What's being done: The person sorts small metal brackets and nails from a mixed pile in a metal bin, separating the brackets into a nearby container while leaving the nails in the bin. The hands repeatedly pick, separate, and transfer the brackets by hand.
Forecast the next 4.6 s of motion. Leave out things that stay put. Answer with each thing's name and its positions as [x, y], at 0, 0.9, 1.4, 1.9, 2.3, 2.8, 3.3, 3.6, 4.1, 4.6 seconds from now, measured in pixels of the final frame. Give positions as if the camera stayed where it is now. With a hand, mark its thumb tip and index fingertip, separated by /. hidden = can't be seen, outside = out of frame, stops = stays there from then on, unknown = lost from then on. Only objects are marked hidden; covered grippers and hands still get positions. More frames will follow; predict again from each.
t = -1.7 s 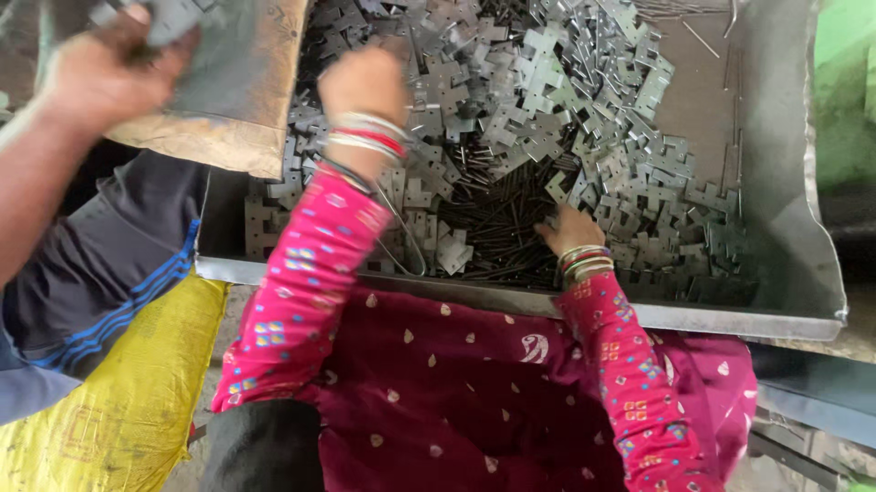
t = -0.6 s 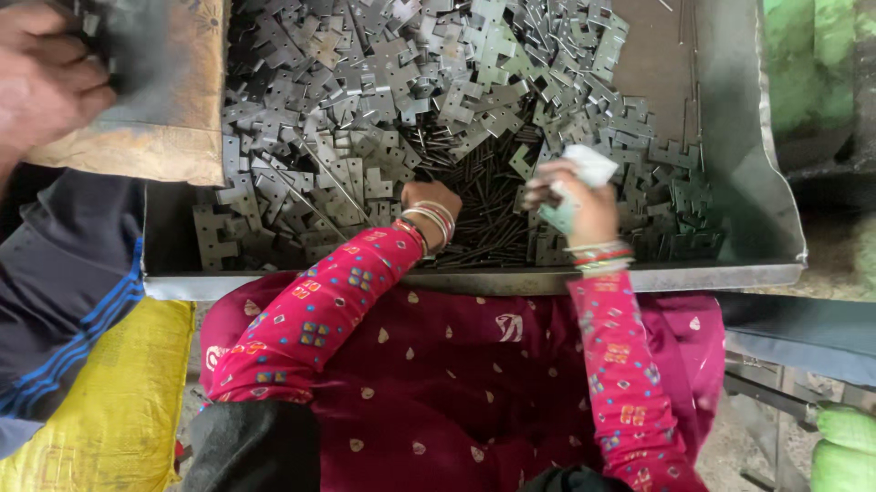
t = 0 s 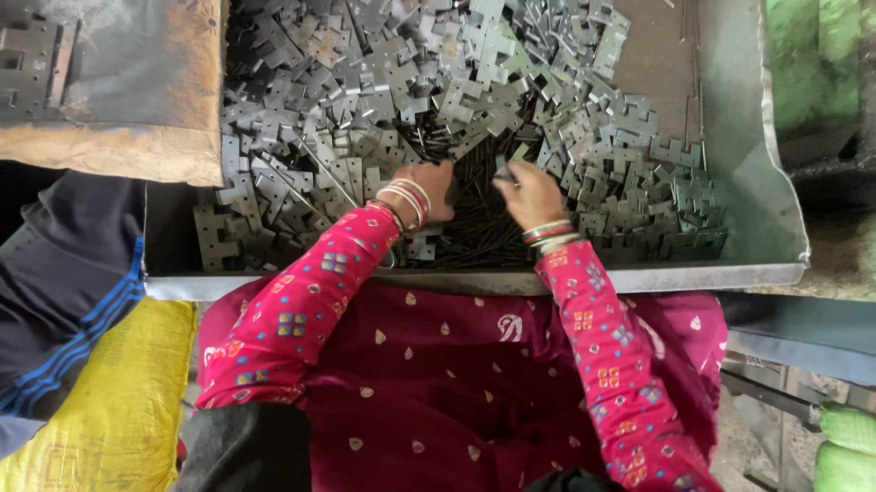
steel hinge bracket: [506, 175] [488, 183] [312, 122] [121, 56] [121, 56] [121, 56] hidden hidden hidden hidden
steel hinge bracket: [449, 189] [481, 183] [298, 132] [95, 75] [95, 75] [95, 75] hidden hidden hidden hidden
steel hinge bracket: hidden hidden [531, 158] [549, 150] [541, 170] [487, 210] [540, 200] [501, 177] [138, 17] hidden
steel hinge bracket: hidden hidden hidden hidden hidden [464, 120] [483, 157] [491, 152] [130, 18] hidden
steel hinge bracket: hidden hidden hidden hidden hidden hidden hidden hidden [555, 157] [570, 175]
left hand: [445, 206]/[438, 181] [486, 193]/[476, 173] [125, 23]/[98, 2] [452, 148]/[440, 148] [450, 181]/[443, 158] [456, 103]/[446, 103] [493, 136]/[489, 130] [467, 165]/[465, 154] [154, 37]/[108, 16] [451, 215]/[450, 207]
right hand: [501, 186]/[508, 177] [504, 159]/[473, 168] [521, 172]/[537, 156] [536, 155]/[543, 145] [522, 178]/[532, 176] [492, 225]/[493, 207] [557, 162]/[536, 169] [518, 174]/[501, 177] [534, 202]/[535, 178] [586, 172]/[587, 159]

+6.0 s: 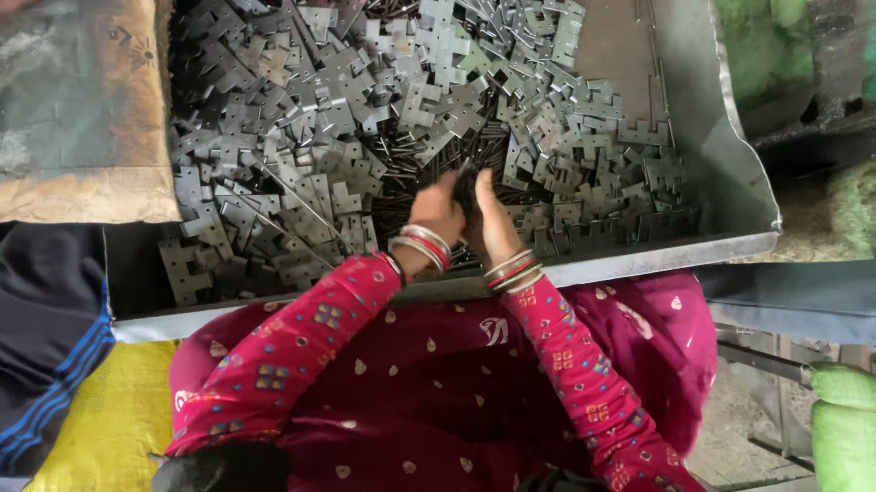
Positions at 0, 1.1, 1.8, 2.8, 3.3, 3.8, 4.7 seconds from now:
steel hinge bracket: [468, 189] [54, 95] hidden hidden hidden hidden hidden
steel hinge bracket: [461, 189] [29, 114] hidden hidden hidden hidden hidden
steel hinge bracket: hidden [527, 160] [437, 193] [525, 202] [395, 115] [33, 140] hidden
steel hinge bracket: hidden hidden [398, 144] [429, 153] [390, 119] [24, 143] hidden
steel hinge bracket: hidden hidden hidden hidden hidden [519, 137] [432, 202]
left hand: [459, 194]/[456, 171] [372, 163]/[370, 160] [402, 139]/[396, 122] [402, 104]/[433, 128] [363, 152]/[358, 146] [152, 81]/[72, 59] [377, 128]/[374, 104]
right hand: [489, 175]/[452, 179] [536, 162]/[531, 161] [443, 198]/[442, 189] [508, 193]/[499, 186] [459, 173]/[456, 162] [504, 166]/[509, 150] [444, 211]/[440, 201]

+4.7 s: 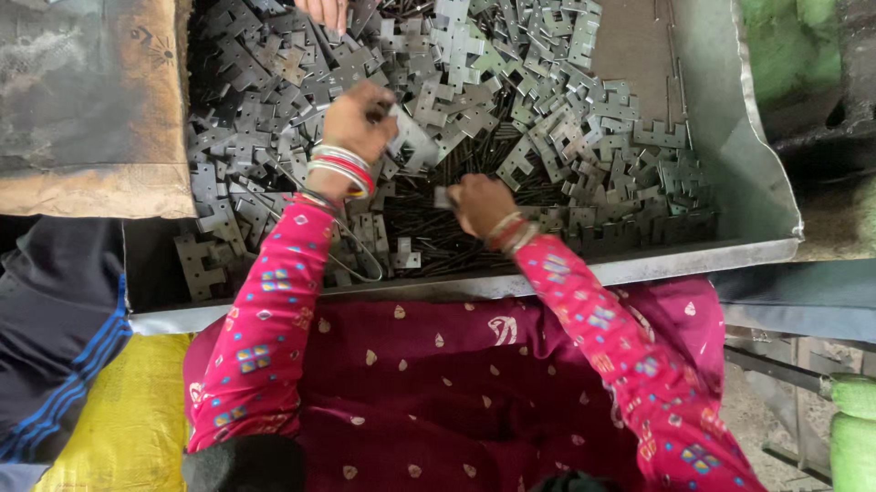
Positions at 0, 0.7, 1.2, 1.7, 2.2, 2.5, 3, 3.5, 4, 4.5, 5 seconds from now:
steel hinge bracket: [446, 197] [527, 204] [253, 19] [56, 86] hidden hidden hidden hidden hidden hidden hidden
steel hinge bracket: [411, 137] [466, 141] [246, 23] [32, 111] hidden hidden hidden hidden hidden hidden hidden
steel hinge bracket: hidden hidden [521, 162] [513, 153] [548, 196] [435, 212] [521, 184] [485, 203] [58, 75] [67, 105] hidden
steel hinge bracket: hidden hidden hidden hidden hidden hidden [389, 104] [449, 171] [49, 78] [37, 106] hidden
steel hinge bracket: hidden hidden hidden hidden hidden hidden hidden hidden [563, 137] [543, 148] [458, 203]
left hand: [394, 122]/[392, 98] [471, 164]/[463, 134] [238, 83]/[223, 79] [252, 69]/[200, 47] [374, 165]/[364, 158] [378, 167]/[372, 152] [385, 82]/[391, 73] [434, 160]/[435, 147] [65, 80]/[7, 41] [383, 171]/[378, 173] [385, 122]/[379, 112]
right hand: [457, 206]/[454, 197] [536, 180]/[522, 173] [497, 189]/[520, 170] [507, 162]/[519, 155] [572, 152]/[529, 163] [447, 216]/[440, 206] [521, 160]/[498, 154] [495, 183]/[489, 181] [580, 154]/[601, 156] [577, 167]/[584, 140] [462, 217]/[455, 199]

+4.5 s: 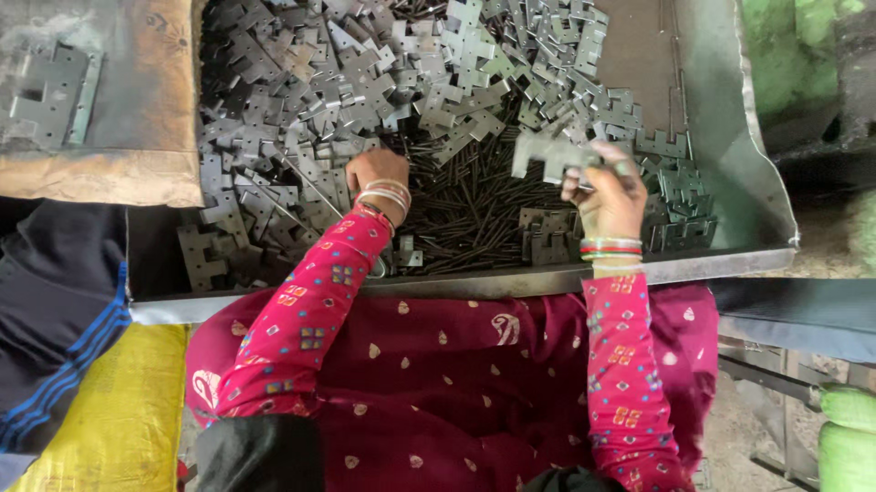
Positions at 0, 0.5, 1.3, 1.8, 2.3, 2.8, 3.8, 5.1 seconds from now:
steel hinge bracket: [554, 157] [466, 208] [522, 204] [309, 142] [76, 75] [76, 75] hidden hidden
steel hinge bracket: hidden [410, 147] [513, 206] [295, 155] [50, 98] hidden hidden hidden
steel hinge bracket: hidden hidden hidden hidden [500, 183] [568, 199] [510, 191] [94, 95]
steel hinge bracket: hidden hidden hidden hidden hidden hidden [502, 194] [62, 105]
left hand: [389, 174]/[384, 176] [396, 125]/[390, 116] [518, 218]/[507, 179] [254, 53]/[241, 61] [264, 69]/[215, 57] [418, 165]/[405, 166] [509, 199]/[489, 184] [347, 179]/[339, 175]
right hand: [584, 177]/[592, 151] [468, 222]/[461, 204] [536, 181]/[513, 183] [536, 218]/[533, 202] [512, 185]/[514, 177] [564, 186]/[547, 176] [530, 177]/[497, 187] [553, 173]/[541, 171]

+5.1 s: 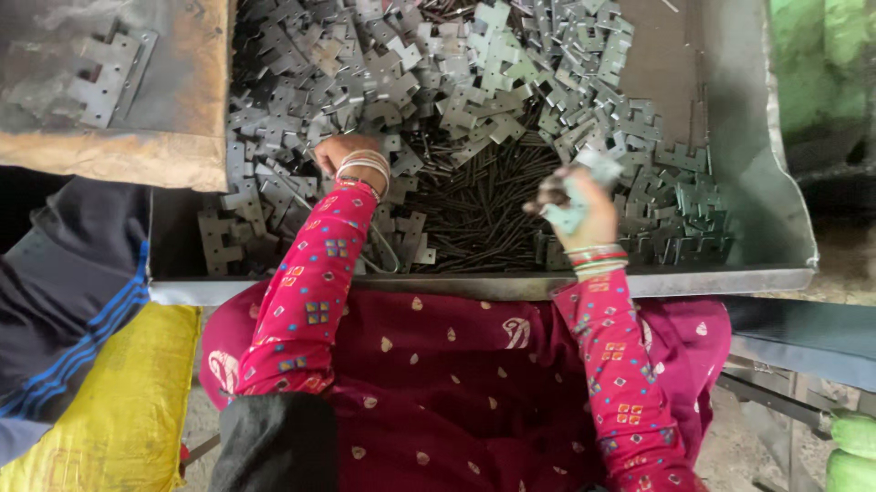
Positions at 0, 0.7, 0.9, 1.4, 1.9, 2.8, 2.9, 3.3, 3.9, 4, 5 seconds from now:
steel hinge bracket: [578, 191] [482, 194] [542, 171] [572, 190] [580, 196] [507, 126] [448, 95] [106, 37] [124, 61] stops
steel hinge bracket: hidden hidden hidden hidden [474, 122] [500, 130] [442, 98] [101, 40] [87, 72] stops
steel hinge bracket: hidden hidden hidden hidden hidden hidden hidden hidden [560, 196] [574, 197] [490, 220]
left hand: [367, 168]/[360, 164] [374, 159]/[372, 158] [411, 161]/[412, 164] [409, 176]/[409, 176] [442, 100]/[429, 76] [470, 148]/[479, 124] [427, 122]/[438, 94] [111, 41]/[77, 29] [414, 145]/[412, 141] [415, 148]/[418, 144] [471, 113]/[469, 115]
right hand: [576, 170]/[563, 168] [477, 207]/[484, 193] [523, 180]/[521, 178] [567, 173]/[561, 173] [579, 167]/[567, 167] [542, 238]/[542, 219] [541, 238]/[543, 222] [544, 248]/[550, 228] [575, 197]/[591, 194] [573, 192]/[578, 196] [505, 220]/[498, 210]

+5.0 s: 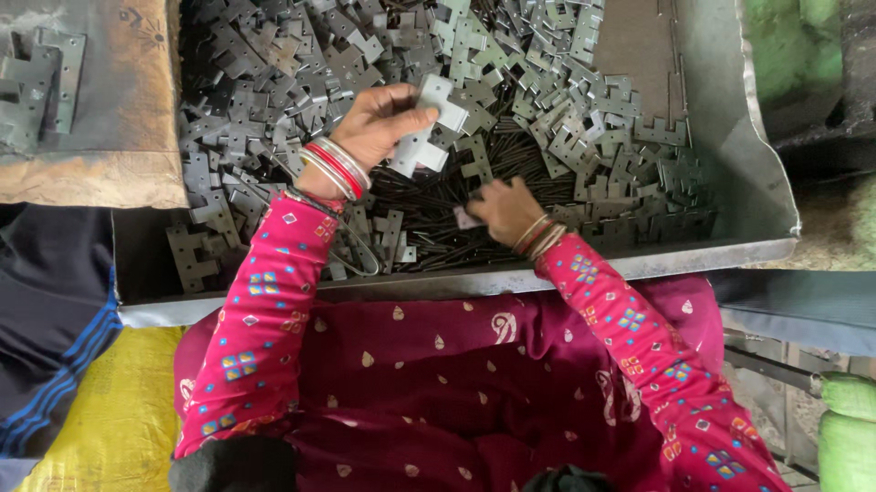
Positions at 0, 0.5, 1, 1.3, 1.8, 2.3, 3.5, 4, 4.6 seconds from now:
steel hinge bracket: [468, 216] [456, 216] [493, 188] [286, 52] [55, 89] [55, 89] hidden hidden hidden
steel hinge bracket: [428, 126] [428, 129] [488, 191] [280, 53] [28, 105] [28, 105] hidden hidden hidden
steel hinge bracket: hidden hidden hidden hidden hidden [530, 184] [493, 179] [313, 138] [62, 80]
steel hinge bracket: hidden hidden hidden hidden hidden hidden [486, 182] [294, 143] [16, 85]
left hand: [433, 111]/[432, 113] [430, 111]/[439, 109] [495, 195]/[481, 169] [290, 110]/[272, 105] [203, 44]/[134, 29] [347, 141]/[338, 128] [486, 199]/[476, 164] [102, 45]/[66, 32] [343, 141]/[324, 110]
right hand: [483, 215]/[476, 206] [470, 210]/[461, 206] [514, 164]/[482, 175] [476, 193]/[478, 175] [481, 203]/[483, 184] [542, 150]/[521, 156] [514, 154]/[480, 166] [509, 246]/[507, 211] [609, 159]/[578, 153]

